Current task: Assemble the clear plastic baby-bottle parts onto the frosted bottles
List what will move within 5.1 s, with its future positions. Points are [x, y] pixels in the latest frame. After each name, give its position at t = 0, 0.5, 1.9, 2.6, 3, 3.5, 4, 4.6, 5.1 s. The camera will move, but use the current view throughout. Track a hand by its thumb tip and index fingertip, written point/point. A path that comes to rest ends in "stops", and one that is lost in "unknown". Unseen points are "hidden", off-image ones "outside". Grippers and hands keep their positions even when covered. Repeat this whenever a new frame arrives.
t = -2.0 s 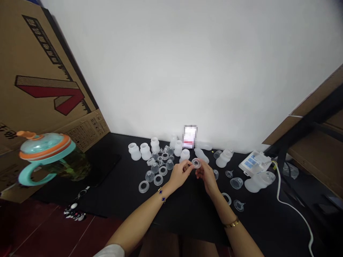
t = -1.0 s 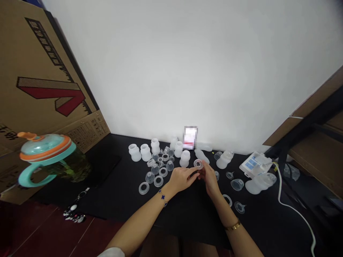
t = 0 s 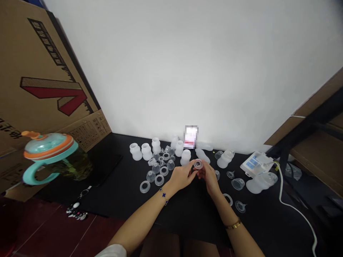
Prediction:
left hand: [196, 172]/[197, 160] [196, 168]/[195, 158] [196, 170]/[197, 160] [194, 167]/[195, 161] [193, 165]/[194, 161] [194, 168]/[195, 159] [192, 166]/[194, 160] stops
right hand: [202, 160]/[197, 162] [200, 163]/[195, 158] [199, 162]/[196, 159] [199, 164]/[195, 158] [194, 167]/[193, 162] [194, 166]/[193, 167] [194, 166]/[192, 168] [193, 167]/[193, 171] [193, 167]/[194, 172]

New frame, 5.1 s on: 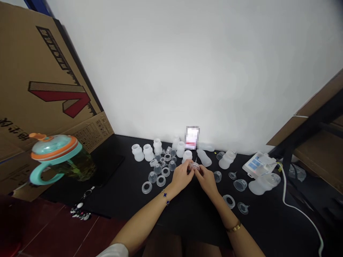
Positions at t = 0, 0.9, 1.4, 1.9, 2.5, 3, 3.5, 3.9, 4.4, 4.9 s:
right hand: [195, 168]/[195, 173] [195, 168]/[196, 174] [195, 168]/[196, 174] [195, 167]/[195, 166] [196, 167]/[194, 166] [195, 167]/[193, 168] [195, 167]/[193, 169] [195, 167]/[194, 169] [195, 167]/[194, 170] [195, 167]/[194, 165]

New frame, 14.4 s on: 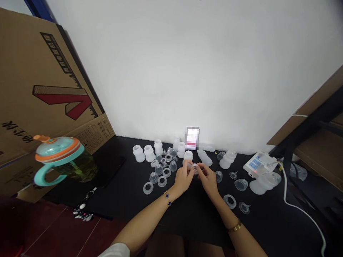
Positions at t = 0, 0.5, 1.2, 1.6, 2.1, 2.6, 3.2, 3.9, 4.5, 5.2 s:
right hand: [197, 166]/[195, 166] [196, 166]/[193, 165] [196, 166]/[193, 166] [196, 167]/[192, 166] [196, 167]/[193, 166] [196, 168]/[193, 166] [196, 168]/[193, 166] [198, 166]/[195, 165] [196, 166]/[193, 170] [196, 166]/[194, 173]

